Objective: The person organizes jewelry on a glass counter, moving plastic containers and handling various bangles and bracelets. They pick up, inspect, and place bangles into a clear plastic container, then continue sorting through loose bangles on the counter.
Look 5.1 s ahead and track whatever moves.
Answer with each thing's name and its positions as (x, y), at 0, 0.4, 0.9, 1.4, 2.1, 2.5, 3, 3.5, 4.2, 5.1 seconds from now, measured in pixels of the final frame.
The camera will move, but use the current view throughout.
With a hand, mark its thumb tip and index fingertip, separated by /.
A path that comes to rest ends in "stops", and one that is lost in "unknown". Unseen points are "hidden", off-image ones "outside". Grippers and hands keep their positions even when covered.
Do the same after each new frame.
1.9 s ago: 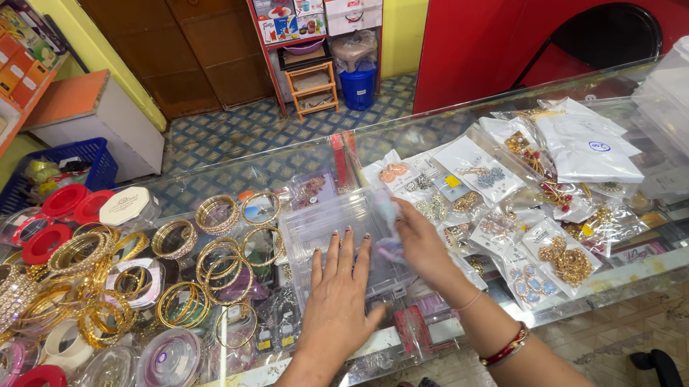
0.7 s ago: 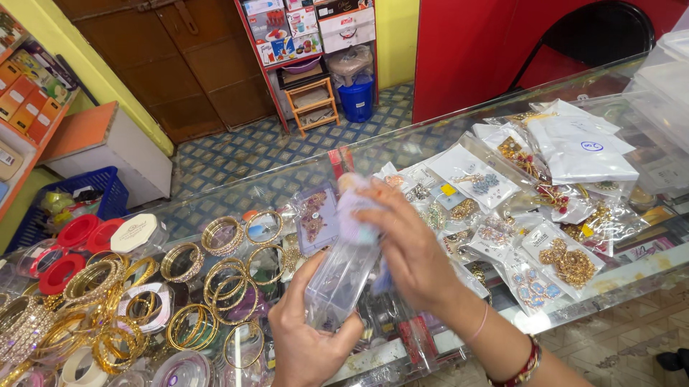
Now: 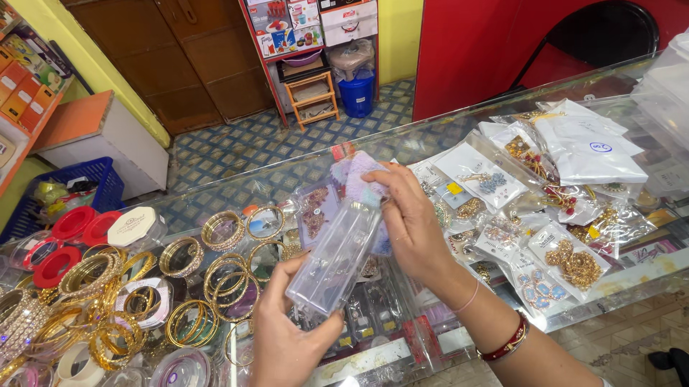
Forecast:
clear plastic hinged box: (336, 256) (343, 246) (294, 237) (301, 243) (280, 216) (281, 197) (300, 203) (302, 190) (359, 169) (350, 241)
purple cleaning cloth: (363, 188) (362, 211) (401, 203) (344, 198) (378, 224) (355, 260) (361, 230) (409, 192) (450, 216) (450, 216)
left hand: (337, 312)/(313, 259) (354, 279)/(319, 212) (258, 248)/(227, 218) (273, 253)/(257, 238) (240, 243)/(247, 242) (255, 233)/(250, 232) (266, 229)/(274, 221) (273, 226)/(267, 212) (365, 240)/(329, 216) (303, 252)/(275, 231)
right hand: (388, 203)/(366, 180) (383, 216)/(364, 193) (426, 201)/(409, 182) (350, 231)/(334, 189) (389, 213)/(388, 188) (367, 263)/(350, 236) (372, 265)/(352, 251) (430, 215)/(415, 199) (413, 227)/(429, 156) (402, 187)/(393, 187)

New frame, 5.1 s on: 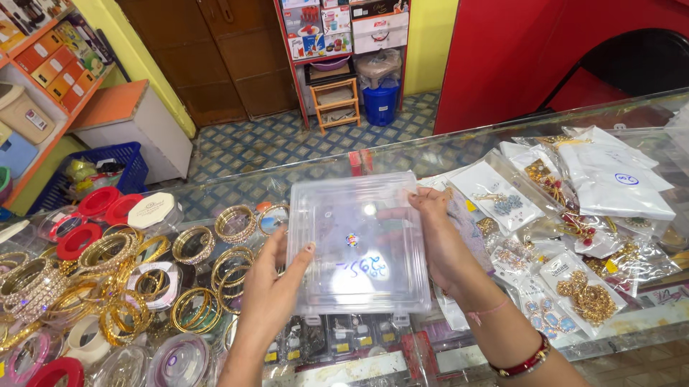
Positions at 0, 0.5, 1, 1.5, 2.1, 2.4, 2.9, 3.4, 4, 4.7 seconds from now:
clear plastic hinged box: (357, 245) (354, 257) (351, 266) (356, 269) (364, 261) (362, 249) (354, 238) (356, 245) (357, 248) (361, 242)
left hand: (310, 251)/(284, 227) (322, 281)/(295, 250) (359, 333)/(307, 243) (350, 326)/(308, 232) (305, 222)/(297, 213) (309, 220)/(295, 215) (315, 227)/(277, 199) (314, 228)/(300, 209) (314, 230)/(303, 213) (226, 278)/(217, 256)
right hand: (415, 196)/(406, 196) (397, 232)/(389, 217) (393, 332)/(363, 235) (405, 299)/(384, 243) (382, 207)/(417, 152) (398, 211)/(406, 174) (386, 227)/(404, 172) (386, 226)/(397, 197) (385, 230)/(398, 202) (337, 262)/(330, 230)

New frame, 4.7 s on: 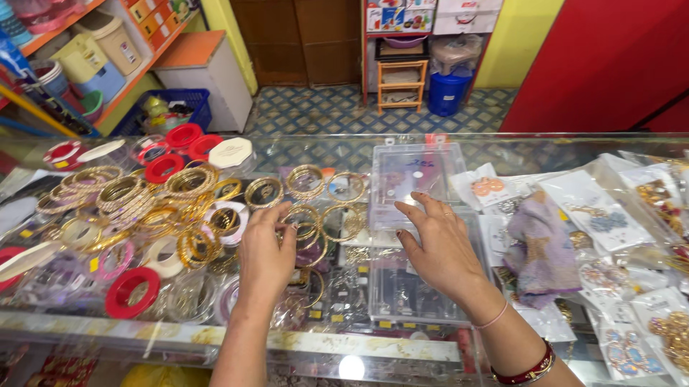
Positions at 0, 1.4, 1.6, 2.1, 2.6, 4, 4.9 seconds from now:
small stack of stone-studded bangles: (264, 192) (264, 192) (264, 192) (258, 181) (261, 183) (244, 184) (244, 178)
left hand: (292, 227)/(287, 204) (272, 259)/(273, 235) (268, 236)/(267, 214) (249, 202)/(251, 188) (253, 195)/(252, 190) (235, 189)/(244, 175) (236, 189)/(254, 184)
right hand: (402, 235)/(399, 203) (321, 255)/(322, 224) (323, 252)/(323, 220) (325, 246)/(325, 215) (333, 242)/(332, 218) (316, 255)/(313, 251) (321, 272)/(324, 250)

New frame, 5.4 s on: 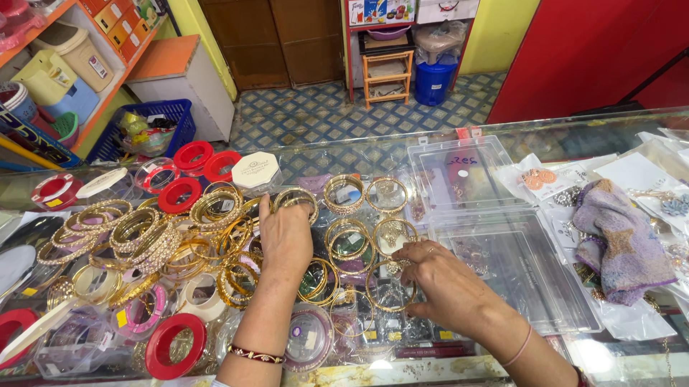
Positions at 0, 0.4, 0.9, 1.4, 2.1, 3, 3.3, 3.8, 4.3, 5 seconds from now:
small stack of stone-studded bangles: (295, 206) (301, 212) (307, 216) stops
thin gold bangle: (391, 286) (398, 283) (404, 285) (405, 280) (414, 283) (414, 239) (407, 236) (405, 212) (399, 190) (415, 238)
thin gold bangle: (395, 236) (395, 236) (395, 236) (395, 236) (395, 236) (395, 236) (402, 233) (401, 211) (396, 190) (411, 236)
thin gold bangle: (385, 195) (385, 195) (385, 195) (385, 195) (385, 195) (385, 195) (385, 195) (385, 195) (393, 190) (408, 235)
left hand: (297, 218)/(312, 215) (304, 228)/(313, 215) (327, 228)/(320, 229) (324, 239)/(317, 239) (392, 270)/(386, 265) (395, 251)/(387, 248) (386, 230)/(382, 227) (389, 215)/(382, 210) (382, 181)/(365, 179) (357, 260)/(361, 250)
right hand: (413, 311)/(402, 280) (419, 311)/(415, 284) (425, 311)/(426, 296) (430, 296)/(416, 262) (433, 280)/(436, 269) (437, 249)/(443, 242) (421, 227)/(428, 213) (423, 211)/(429, 199) (406, 184)/(413, 174) (418, 222)/(424, 214)

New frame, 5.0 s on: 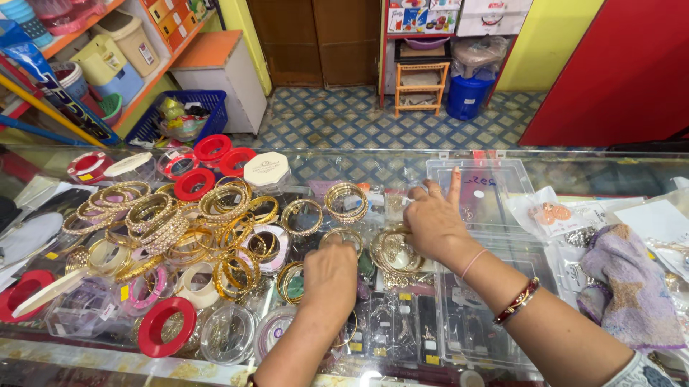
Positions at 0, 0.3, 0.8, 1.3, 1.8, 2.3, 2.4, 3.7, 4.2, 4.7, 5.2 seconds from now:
small stack of stone-studded bangles: (301, 217) (301, 217) (301, 217) (301, 217) (301, 217) (301, 217) (301, 217) (301, 216) (321, 204) (382, 239) (392, 264)
thick stack of stone-studded bangles: (346, 201) (346, 201) (346, 201) (346, 205) (356, 219) (396, 227) (404, 211) (389, 204) stops
single stone-studded gold bangle: (341, 246) (343, 231) (289, 234) (234, 232) (326, 246) (345, 255) (341, 255) (373, 315) (371, 274) (403, 240) (405, 262)
left hand: (338, 267)/(343, 257) (338, 240)/(339, 240) (257, 222)/(270, 226) (192, 223)/(219, 214) (307, 228)/(314, 215) (329, 234)/(344, 224) (350, 252)/(335, 228) (305, 234)/(302, 226) (310, 205)/(321, 211) (377, 242)/(394, 235) (392, 274)/(404, 250)
right hand: (405, 237)/(412, 230) (410, 251)/(411, 233) (388, 233)/(376, 206) (362, 227)/(358, 220) (367, 228)/(360, 229) (413, 243)/(398, 238) (411, 236)/(403, 232) (393, 339)/(383, 316) (388, 299)/(388, 298) (401, 278)/(420, 257) (398, 313)/(456, 214)

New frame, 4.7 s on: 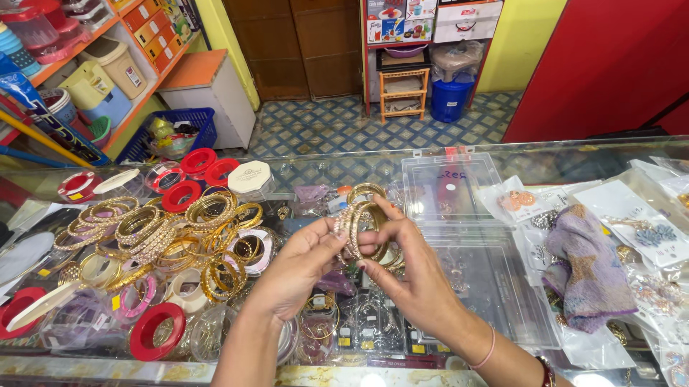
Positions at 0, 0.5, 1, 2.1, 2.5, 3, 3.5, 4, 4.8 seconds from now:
small stack of stone-studded bangles: (350, 231) (358, 251) (364, 276) (361, 309) (322, 280) (312, 272) (333, 285) (357, 289) (363, 276)
single stone-studded gold bangle: (369, 230) (373, 250) (376, 276) (373, 309) (385, 298) (367, 321) hidden hidden (378, 314)
left hand: (343, 232)/(360, 226) (355, 258)/(368, 238) (368, 298)/(378, 260) (365, 312)/(372, 279) (307, 262)/(341, 247) (317, 277)/(323, 243) (336, 276)/(350, 263) (343, 281)/(354, 264) (364, 282)/(365, 262)
right hand: (365, 262)/(381, 242) (362, 293)/(405, 198) (363, 324)/(382, 224) (356, 352)/(357, 264) (368, 335)/(386, 256) (365, 359)/(351, 294) (332, 342)/(331, 240) (348, 328)/(348, 254) (352, 316)/(353, 243)

